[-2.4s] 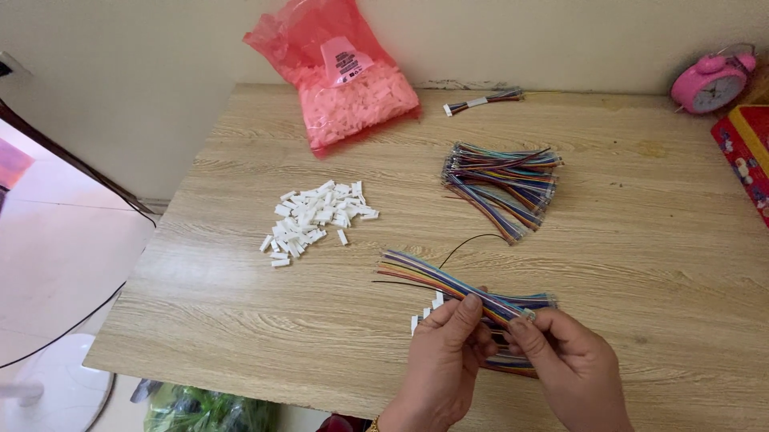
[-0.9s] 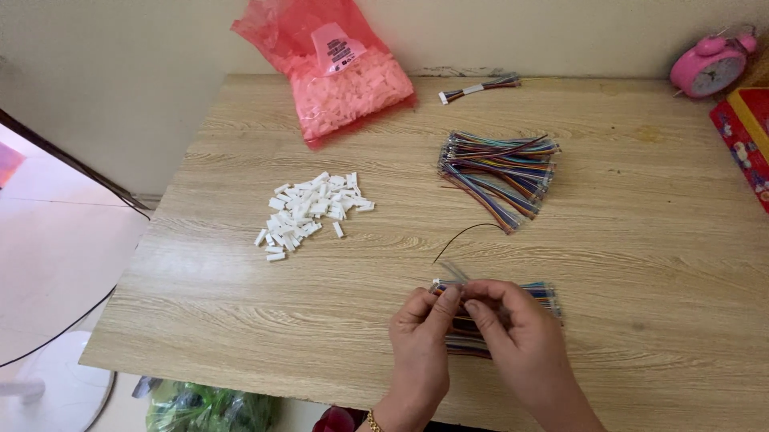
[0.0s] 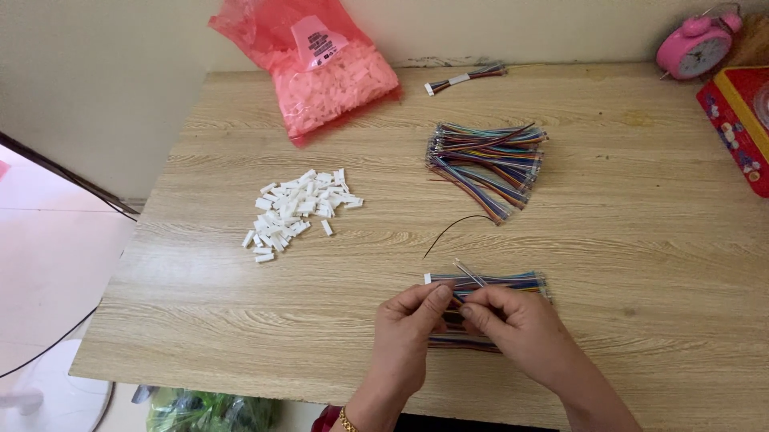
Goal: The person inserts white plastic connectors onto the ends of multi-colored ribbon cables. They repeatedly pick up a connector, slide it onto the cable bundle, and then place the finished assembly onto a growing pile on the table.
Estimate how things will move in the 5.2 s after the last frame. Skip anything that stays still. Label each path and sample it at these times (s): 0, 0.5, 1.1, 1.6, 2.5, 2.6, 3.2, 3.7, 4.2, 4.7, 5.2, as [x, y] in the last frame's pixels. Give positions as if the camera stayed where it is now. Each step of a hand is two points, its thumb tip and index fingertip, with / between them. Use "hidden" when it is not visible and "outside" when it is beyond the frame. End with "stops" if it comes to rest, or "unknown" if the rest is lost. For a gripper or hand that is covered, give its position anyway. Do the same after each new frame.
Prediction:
multi-colored ribbon cable: [495, 312] [498, 315] [495, 306] [493, 304] [513, 306] [512, 311] [506, 319] [505, 321] [513, 332] [527, 330] [533, 332]
left hand: [446, 292]/[454, 288] [443, 294]/[453, 295] [452, 296]/[461, 298] [440, 286]/[440, 287] [411, 289]/[423, 282] [436, 311]/[445, 305] [440, 302]/[453, 291] [449, 315]/[461, 309] [429, 299]/[439, 293] [438, 306]/[450, 299] [443, 309]/[454, 301]
right hand: [469, 309]/[465, 313] [468, 310]/[463, 316] [473, 309]/[464, 307] [469, 300]/[466, 305] [483, 299]/[475, 301] [482, 304]/[473, 303] [474, 315]/[467, 321] [475, 315]/[467, 317] [476, 328]/[474, 335] [472, 326]/[481, 342] [475, 329]/[478, 335]

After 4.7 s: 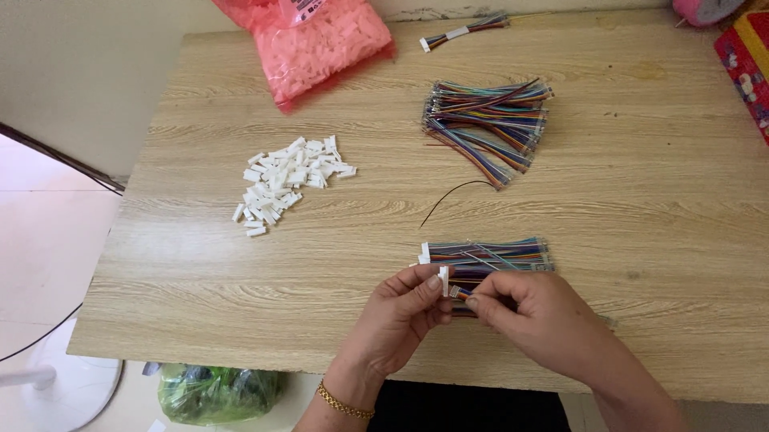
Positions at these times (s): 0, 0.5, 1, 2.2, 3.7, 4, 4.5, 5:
multi-colored ribbon cable: [526, 302] [533, 304] [537, 303] [540, 305] [556, 308] stops
white plastic connector: [443, 281] [448, 285] [449, 281] [451, 283] [457, 285] [462, 288] stops
left hand: [434, 280]/[447, 272] [439, 283]/[450, 274] [443, 286]/[452, 275] [447, 288]/[456, 274] [456, 292]/[463, 280] [463, 298]/[467, 283] [458, 292]/[465, 278] [459, 290]/[464, 278]
right hand: [469, 299]/[479, 316] [472, 303]/[475, 309] [471, 301]/[481, 305] [470, 299]/[484, 306] [474, 299]/[489, 299] [478, 302]/[487, 303] [475, 300]/[487, 301] [476, 295]/[483, 297]

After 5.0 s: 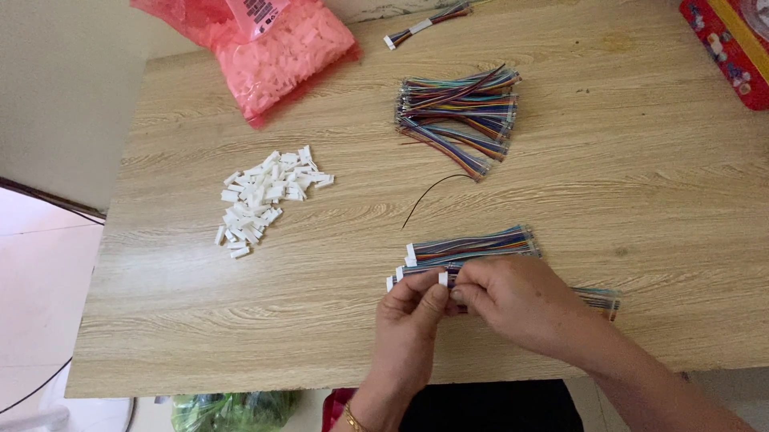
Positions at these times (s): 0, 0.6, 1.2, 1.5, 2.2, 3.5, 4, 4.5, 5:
multi-colored ribbon cable: [532, 293] [517, 293] [512, 290] [514, 292] [450, 267] [442, 284] [455, 292] [473, 294] [473, 299]
white plastic connector: [443, 281] [432, 278] [428, 277] [432, 278] [369, 269] [380, 304] [385, 308] hidden hidden
left hand: [440, 288]/[444, 275] [429, 286]/[436, 272] [423, 285]/[429, 270] [432, 289]/[438, 274] [365, 275]/[371, 261] [424, 277]/[428, 287] [423, 280]/[427, 289] [434, 290]/[437, 282] [432, 286]/[439, 285]
right hand: [454, 292]/[463, 293] [441, 300]/[450, 299] [441, 295]/[455, 299] [447, 292]/[455, 293] [506, 269]/[502, 275] [498, 287]/[495, 293] [486, 277]/[476, 257] [459, 290]/[457, 296] [454, 298]/[462, 293]

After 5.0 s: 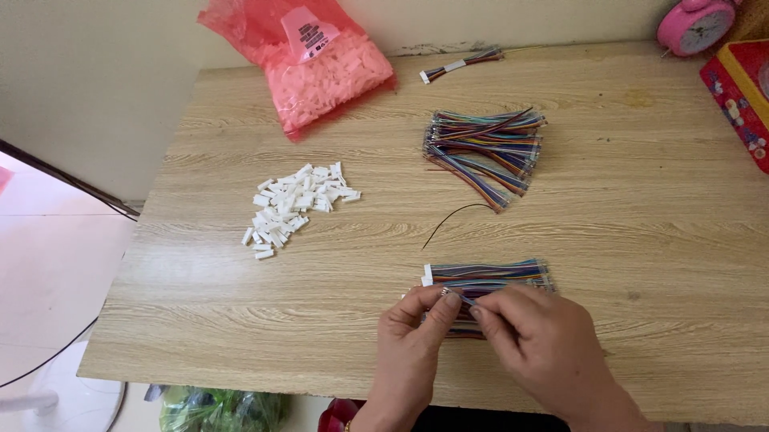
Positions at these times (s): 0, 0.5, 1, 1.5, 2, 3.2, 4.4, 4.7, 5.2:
multi-colored ribbon cable: [495, 318] [495, 321] [499, 326] [507, 321] [509, 331] [523, 335] [532, 338] [537, 336] [532, 326]
white plastic connector: hidden hidden hidden hidden [444, 324] [450, 316] [453, 312] stops
left hand: [455, 301]/[461, 301] [451, 306]/[458, 303] [447, 305]/[457, 307] [440, 298]/[449, 298] [430, 312]/[436, 301] [434, 304]/[445, 316] [447, 315]/[458, 315] [452, 317]/[460, 319] [449, 307]/[458, 311]
right hand: [477, 315]/[484, 311] [482, 313]/[483, 324] [481, 319]/[483, 323] [463, 307]/[466, 296] [476, 307]/[474, 314] [468, 319]/[479, 325] [468, 321]/[481, 319] [470, 323]/[481, 318] [468, 312]/[476, 308]

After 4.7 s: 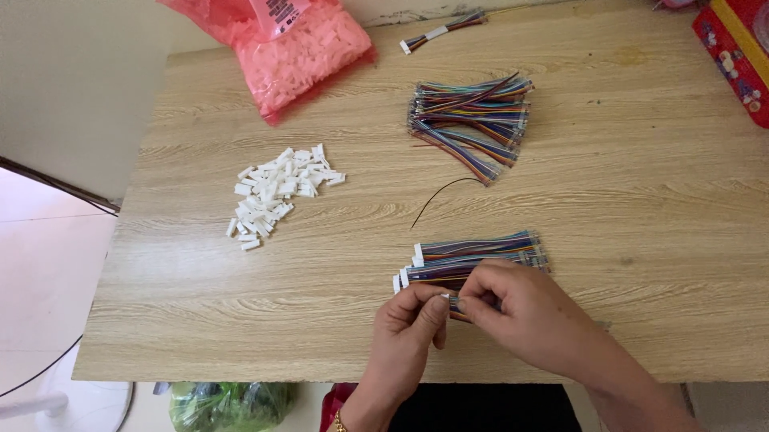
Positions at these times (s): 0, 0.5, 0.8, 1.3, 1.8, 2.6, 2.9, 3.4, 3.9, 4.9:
multi-colored ribbon cable: [524, 318] [519, 308] [481, 251] [474, 237] stops
white plastic connector: [445, 299] [443, 294] [420, 256] [413, 236] stops
multi-colored ribbon cable: [455, 151] [455, 151] [455, 151] [459, 159] [442, 224] [409, 240] [422, 253] [413, 256] [406, 260] [425, 273]
left hand: [443, 300]/[452, 302] [439, 290]/[449, 294] [420, 265]/[417, 253] [425, 297]/[421, 275] [471, 282]/[482, 278] [463, 269]/[473, 270] [420, 257]/[426, 274] [465, 282]/[478, 286] [451, 271]/[464, 283] [398, 246]/[404, 262]
right hand: [460, 305]/[472, 300] [458, 294]/[467, 290] [507, 200]/[515, 196] [490, 198]/[504, 185] [513, 247]/[517, 229] [494, 273]/[489, 269] [504, 285]/[501, 287] [495, 284]/[493, 282] [493, 288]/[489, 283] [516, 293]/[515, 297]

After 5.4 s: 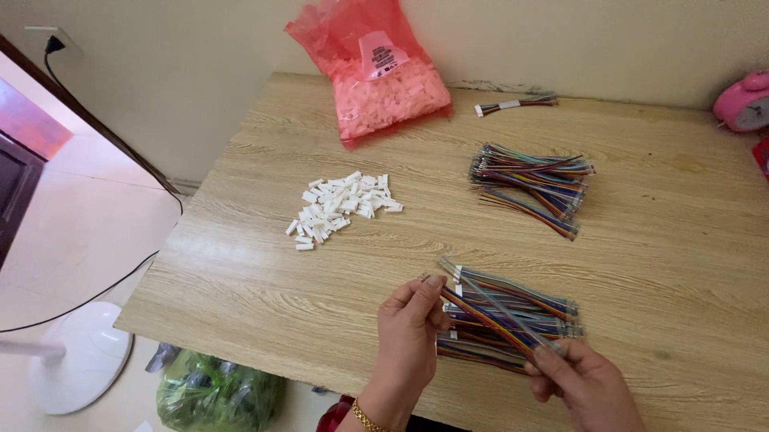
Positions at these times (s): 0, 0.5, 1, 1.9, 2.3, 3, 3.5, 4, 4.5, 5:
multi-colored ribbon cable: [493, 314] [478, 317] [496, 321] [531, 334] [537, 340] [539, 346] [537, 346] [546, 347] [559, 350] [549, 351]
left hand: [436, 280]/[438, 292] [417, 270]/[429, 270] [440, 280]/[446, 288] [480, 315]/[488, 311] [478, 311]/[488, 319] [476, 315]/[484, 321] [476, 317]/[483, 318] [469, 312]/[490, 321] [480, 319]/[492, 327] [480, 321]/[492, 327]
right hand: [544, 352]/[537, 364] [532, 366]/[535, 370] [553, 346]/[566, 325] [492, 327]/[485, 324] [496, 327]/[489, 331] [496, 328]/[496, 330] [497, 327]/[494, 329] [504, 327]/[504, 330] [505, 332]/[510, 329] [507, 332]/[509, 335]

